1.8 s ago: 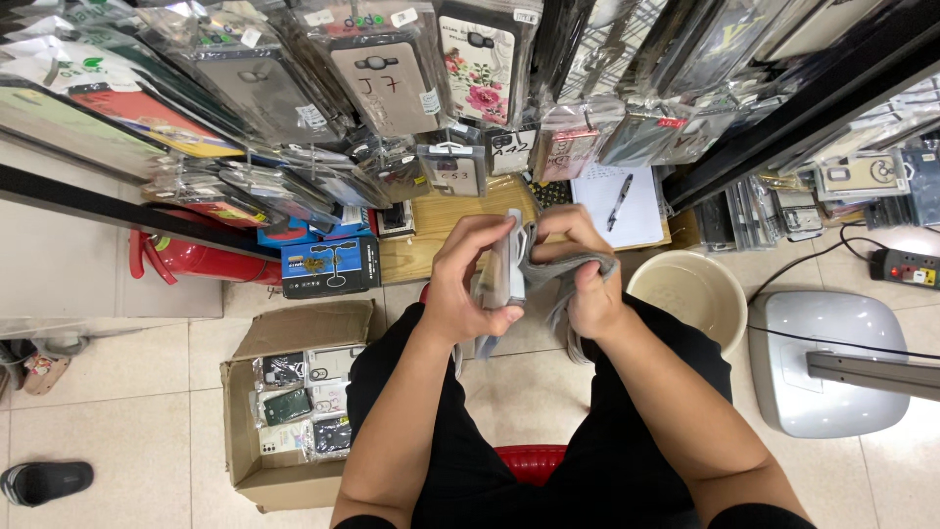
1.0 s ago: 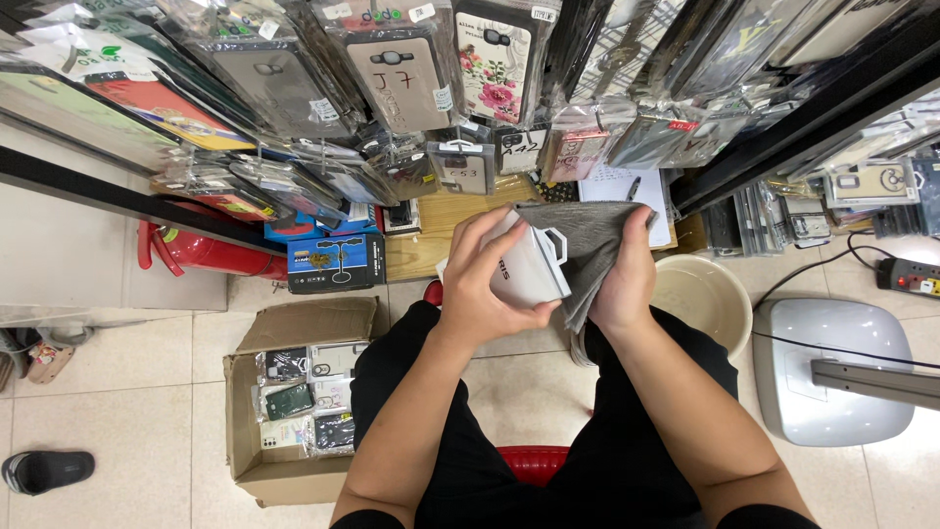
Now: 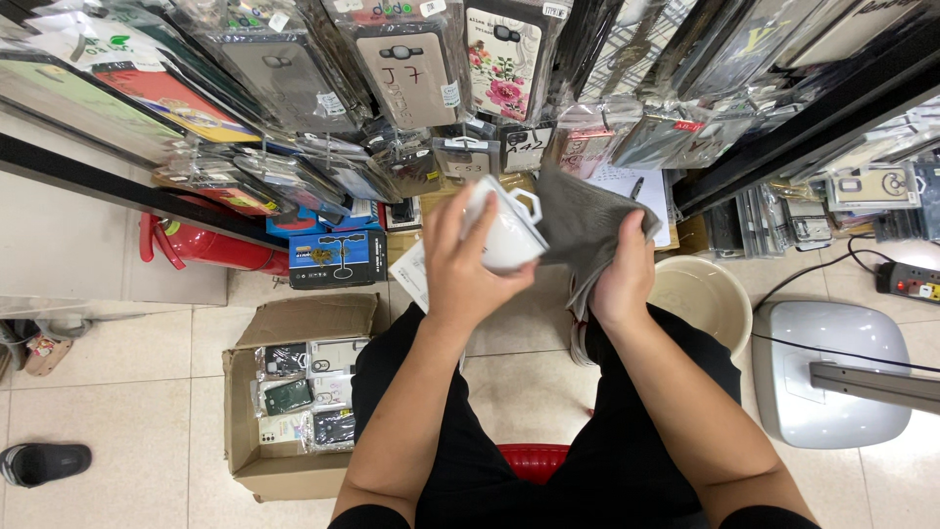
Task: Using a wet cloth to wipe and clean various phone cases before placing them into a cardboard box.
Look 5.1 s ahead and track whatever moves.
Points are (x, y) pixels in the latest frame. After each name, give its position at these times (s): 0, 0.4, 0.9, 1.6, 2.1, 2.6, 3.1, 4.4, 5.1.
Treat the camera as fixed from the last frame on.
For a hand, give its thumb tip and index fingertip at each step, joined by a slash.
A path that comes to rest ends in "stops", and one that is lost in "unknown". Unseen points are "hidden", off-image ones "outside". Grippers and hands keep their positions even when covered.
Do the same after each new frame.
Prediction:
clear boxed phone case with white hang tab: (488, 238) (471, 248) (474, 249) (510, 246) (525, 252) (473, 223) (473, 232) (521, 249) (478, 221)
gray cleaning cloth: (585, 228) (522, 234) (519, 230) (577, 233) (575, 238) (560, 250) (536, 254) (576, 241) (582, 235)
left hand: (531, 262)/(497, 203) (533, 260)/(497, 211) (532, 257)/(496, 209) (551, 267)/(519, 215) (553, 277)/(521, 211) (508, 247)/(455, 183) (517, 239)/(475, 195) (560, 268)/(524, 215) (522, 251)/(459, 184)
right hand: (632, 222)/(621, 216) (530, 270)/(519, 230) (524, 269)/(511, 230) (613, 208)/(563, 200) (595, 231)/(543, 207) (578, 246)/(536, 229) (530, 268)/(523, 235) (600, 229)/(536, 208) (648, 196)/(606, 199)

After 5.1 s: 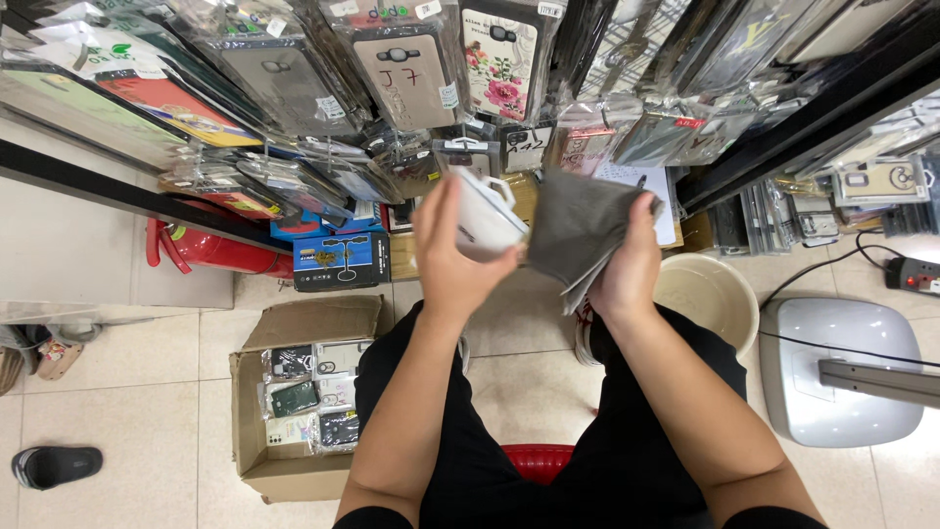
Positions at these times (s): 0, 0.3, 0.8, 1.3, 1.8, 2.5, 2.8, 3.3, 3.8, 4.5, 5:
clear boxed phone case with white hang tab: (476, 220) (533, 254) (537, 260) (516, 303) (504, 294) (514, 252) (519, 253) (467, 260) (456, 232) (500, 296) (400, 228)
gray cleaning cloth: (580, 232) (578, 227) (581, 225) (584, 245) (582, 239) (566, 261) (565, 230) (521, 227) (530, 262) (507, 242) (452, 316)
left hand: (520, 249)/(455, 183) (567, 285)/(522, 209) (569, 298)/(534, 218) (504, 296)/(547, 250) (499, 282)/(528, 234) (548, 292)/(511, 208) (555, 281)/(522, 213) (533, 264)/(503, 211) (497, 241)/(438, 193) (475, 225)/(505, 219) (334, 207)/(396, 176)
right hand: (645, 192)/(604, 196) (605, 206)/(564, 200) (610, 212)/(558, 213) (618, 238)/(545, 217) (615, 245)/(555, 224) (595, 242)/(542, 222) (566, 222)/(549, 208) (520, 266)/(508, 226) (537, 264)/(508, 246) (486, 310)/(472, 249) (465, 372)/(430, 333)

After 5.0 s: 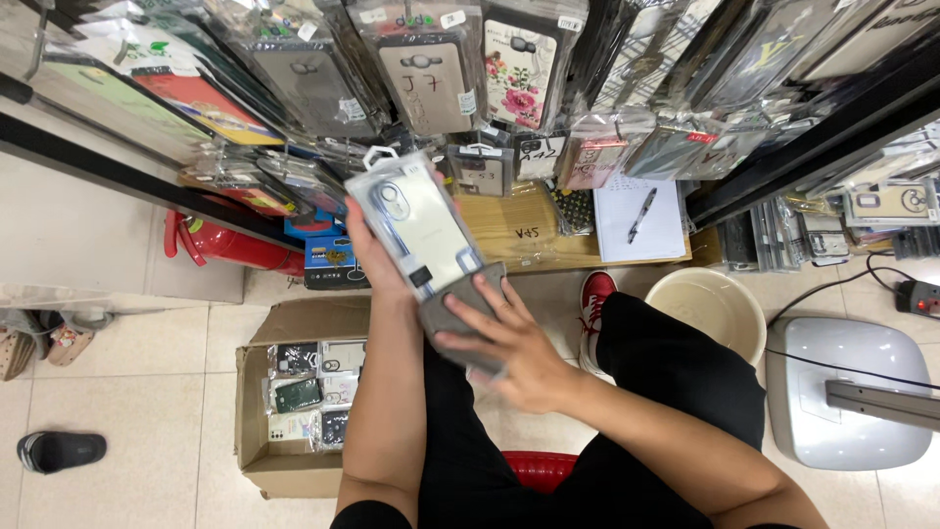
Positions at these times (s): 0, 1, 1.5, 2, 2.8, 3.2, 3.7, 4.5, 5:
clear boxed phone case with white hang tab: (417, 228) (506, 237) (412, 217) (543, 279) (461, 226) (540, 268) (464, 228) (425, 203) (540, 228)
gray cleaning cloth: (464, 316) (508, 283) (472, 313) (602, 226) (561, 342) (607, 237) (538, 271) (555, 283) (582, 232)
left hand: (355, 203)/(416, 177) (456, 200)/(531, 203) (350, 203)/(400, 171) (511, 232)/(517, 211) (431, 204)/(438, 184) (496, 226)/(488, 192) (413, 213)/(398, 183) (367, 211)/(422, 158) (566, 257)/(529, 197)
right hand: (474, 371)/(442, 331) (480, 351)/(462, 292) (494, 350)/(475, 323) (621, 246)/(621, 213) (627, 357)/(546, 320) (634, 249)/(586, 186) (556, 287)/(509, 247) (572, 257)/(539, 247) (602, 291)/(563, 220)

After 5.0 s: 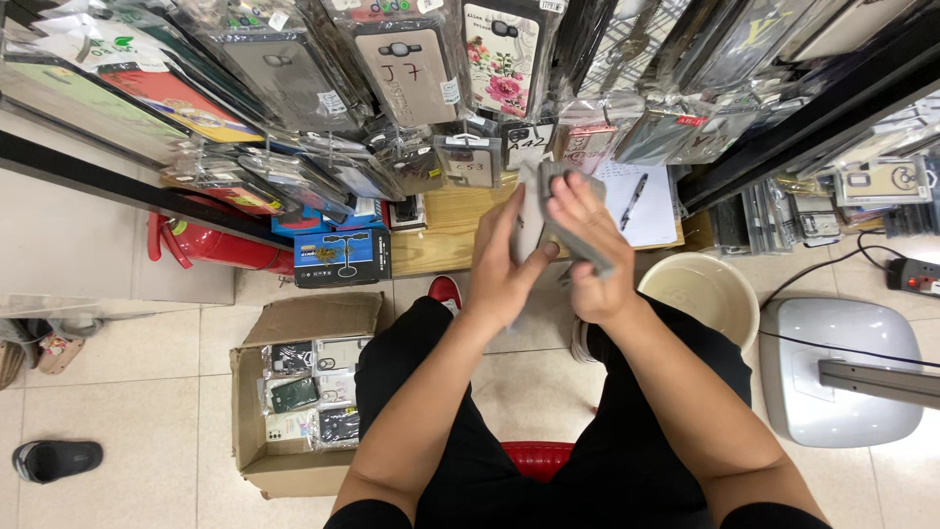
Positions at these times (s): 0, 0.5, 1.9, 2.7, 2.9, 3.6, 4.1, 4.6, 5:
clear boxed phone case with white hang tab: (529, 217) (481, 216) (474, 206) (403, 209) (452, 220) (495, 220) (530, 241) (521, 230) (469, 202)
gray cleaning cloth: (570, 220) (501, 279) (499, 270) (492, 305) (543, 259) (517, 241) (561, 225) (546, 226) (497, 269)
left hand: (555, 246)/(517, 186) (482, 211)/(470, 185) (481, 210)/(450, 178) (362, 181)/(385, 186) (446, 189)/(416, 174) (491, 216)/(472, 190) (556, 258)/(513, 199) (551, 258)/(496, 190) (477, 209)/(452, 179)
right hand: (592, 280)/(551, 208) (494, 317)/(476, 264) (502, 299)/(479, 247) (522, 315)/(487, 306) (598, 229)/(588, 238) (492, 280)/(497, 219) (550, 247)/(555, 193) (548, 263)/(536, 206) (493, 298)/(480, 257)

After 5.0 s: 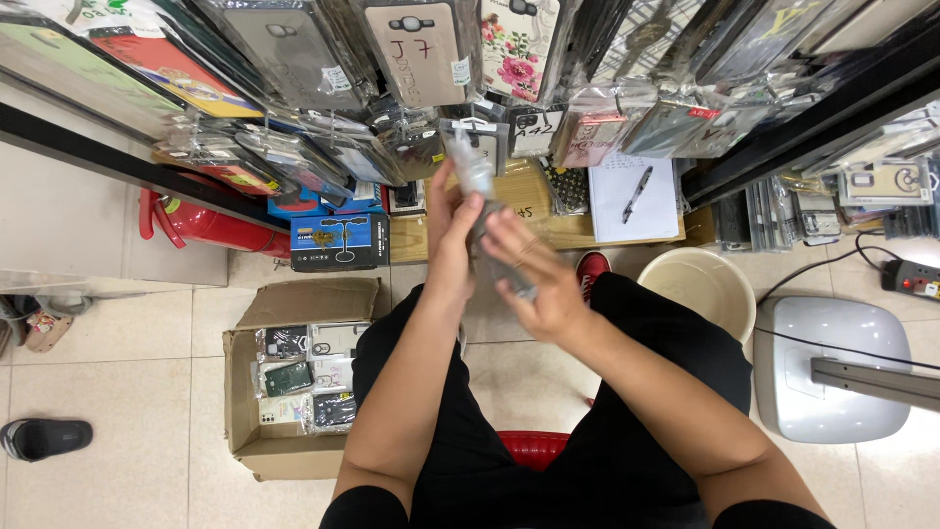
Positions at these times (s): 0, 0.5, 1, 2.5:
clear boxed phone case with white hang tab: (476, 191) (374, 204) (449, 228) (436, 207)
gray cleaning cloth: (502, 262) (504, 302) (547, 265) (548, 277)
left hand: (485, 199)/(458, 167) (301, 198)/(357, 174) (386, 287)/(407, 195) (363, 246)/(405, 162)
right hand: (498, 291)/(485, 248) (514, 286)/(497, 277) (577, 224)/(528, 203) (548, 248)/(528, 224)

